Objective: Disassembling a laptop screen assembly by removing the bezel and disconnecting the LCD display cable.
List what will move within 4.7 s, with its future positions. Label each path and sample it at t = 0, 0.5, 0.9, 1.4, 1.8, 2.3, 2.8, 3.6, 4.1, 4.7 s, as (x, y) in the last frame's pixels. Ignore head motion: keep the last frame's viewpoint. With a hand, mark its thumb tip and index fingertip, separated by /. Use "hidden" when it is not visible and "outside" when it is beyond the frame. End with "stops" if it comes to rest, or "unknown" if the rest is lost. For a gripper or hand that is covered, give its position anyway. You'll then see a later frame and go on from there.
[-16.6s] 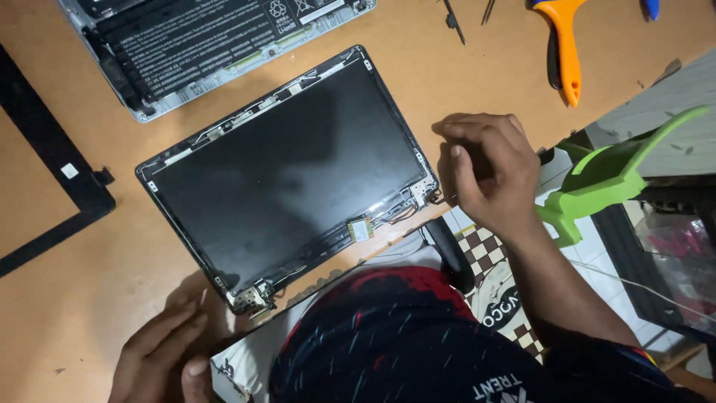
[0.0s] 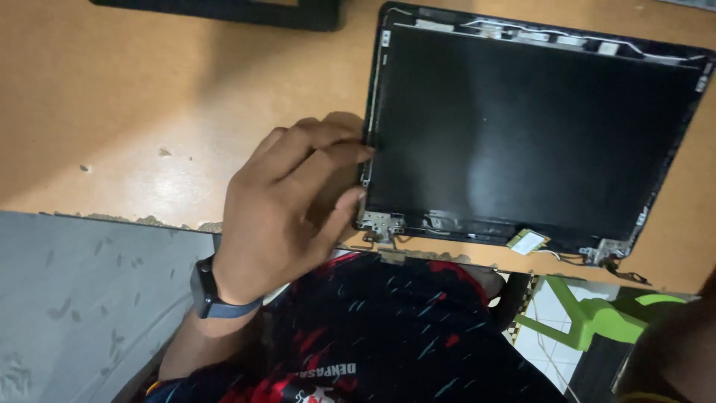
LCD panel: (528, 137) (528, 137) (528, 137) (528, 137) (528, 137) (508, 144) (507, 141) (506, 141) (502, 141) (508, 150)
left hand: (362, 188)/(367, 153) (379, 209)/(371, 158) (383, 206)/(379, 161) (379, 219)/(378, 164) (381, 235)/(376, 168) (383, 236)/(376, 163) (383, 236)/(376, 160) (383, 232)/(376, 158) stops

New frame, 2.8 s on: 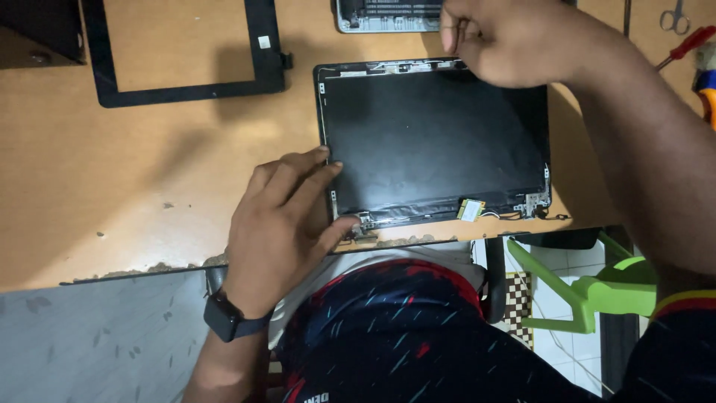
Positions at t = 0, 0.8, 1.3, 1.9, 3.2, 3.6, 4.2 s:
LCD panel: (436, 139) (436, 139) (433, 140) (439, 146) (444, 145) (448, 139) (468, 241)
left hand: (358, 220)/(337, 162) (358, 219)/(337, 162) (357, 220)/(339, 163) (355, 221)/(340, 163) (359, 219)/(342, 165) (350, 215)/(339, 170) (332, 240)/(362, 221)
right hand: (470, 43)/(449, 51) (469, 44)/(445, 56) (465, 59)/(447, 59) (467, 63)/(448, 59) (449, 89)/(444, 74) (457, 79)/(453, 77) (519, 266)/(540, 239)

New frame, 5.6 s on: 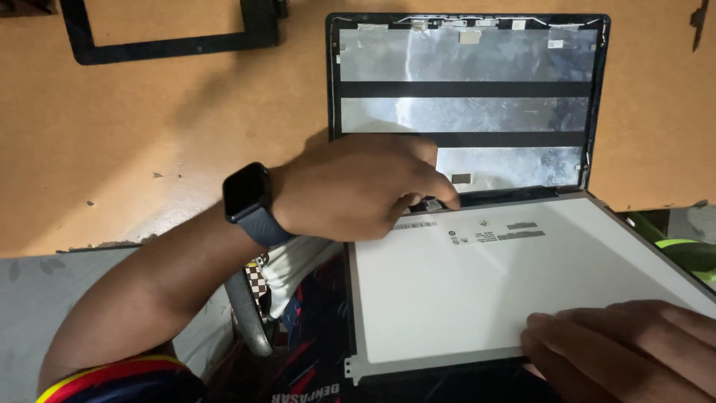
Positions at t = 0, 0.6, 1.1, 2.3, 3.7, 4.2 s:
LCD panel: (520, 282) (522, 280) (511, 279) (479, 272) (473, 284) (518, 290)
left hand: (403, 191)/(454, 204) (419, 185)/(424, 196) (429, 177)/(419, 190) (426, 154)/(423, 175) (406, 154)/(433, 168) (406, 138)/(432, 163)
right hand: (526, 356)/(522, 328) (528, 360)/(515, 336) (538, 353)/(527, 337) (522, 382)/(484, 357) outside/(476, 373) outside/(523, 372)

